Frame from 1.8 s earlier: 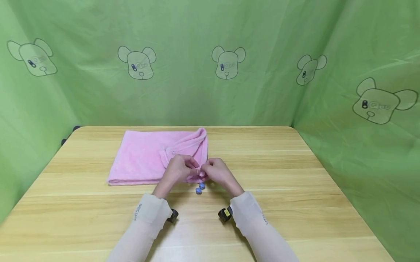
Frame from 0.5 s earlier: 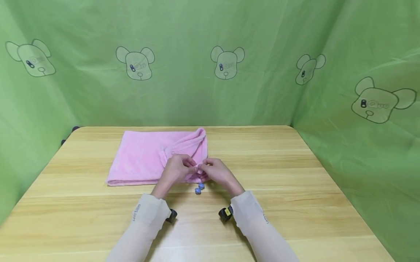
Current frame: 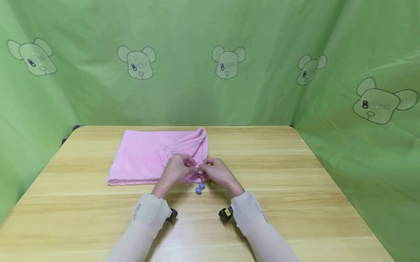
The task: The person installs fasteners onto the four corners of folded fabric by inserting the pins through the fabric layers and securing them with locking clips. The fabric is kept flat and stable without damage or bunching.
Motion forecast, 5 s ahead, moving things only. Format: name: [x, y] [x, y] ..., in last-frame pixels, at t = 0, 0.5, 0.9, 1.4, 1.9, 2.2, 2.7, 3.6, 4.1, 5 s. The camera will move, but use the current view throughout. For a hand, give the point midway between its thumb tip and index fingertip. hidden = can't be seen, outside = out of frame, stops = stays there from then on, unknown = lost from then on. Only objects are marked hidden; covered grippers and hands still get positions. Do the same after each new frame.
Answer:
small blue locking clip: [198, 191] [198, 191] [198, 191] [198, 191] [198, 191] [198, 191] [198, 191] [198, 188] [195, 179] [190, 163]
left hand: [207, 168] [208, 168] [208, 169] [207, 168] [207, 169] [208, 169] [208, 178] [208, 188] [204, 186] [206, 167]

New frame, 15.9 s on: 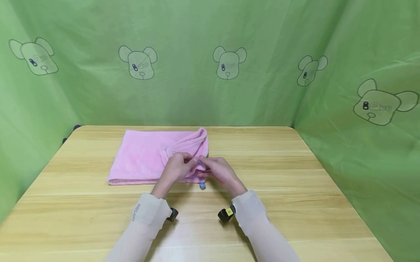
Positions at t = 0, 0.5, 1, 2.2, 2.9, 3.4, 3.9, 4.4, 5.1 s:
right hand: [207, 161] [209, 162] [207, 161] [211, 170] [211, 172] [212, 172] [212, 171] [209, 171] [209, 169]

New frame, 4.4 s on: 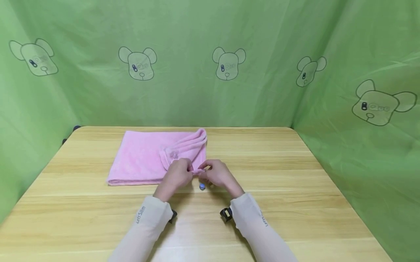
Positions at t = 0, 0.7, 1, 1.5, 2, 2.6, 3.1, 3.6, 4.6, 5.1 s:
right hand: [209, 172] [208, 169] [209, 168] [210, 167] [211, 172] [211, 184] [211, 181] [210, 175] [208, 173] [208, 172]

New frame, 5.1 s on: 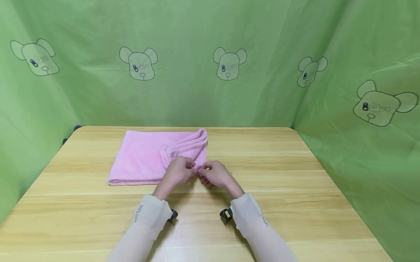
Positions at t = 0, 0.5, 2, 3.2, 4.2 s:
small blue locking clip: hidden hidden [201, 175] [201, 187] [201, 187]
right hand: [209, 172] [209, 172] [209, 176] [219, 170] [239, 173]

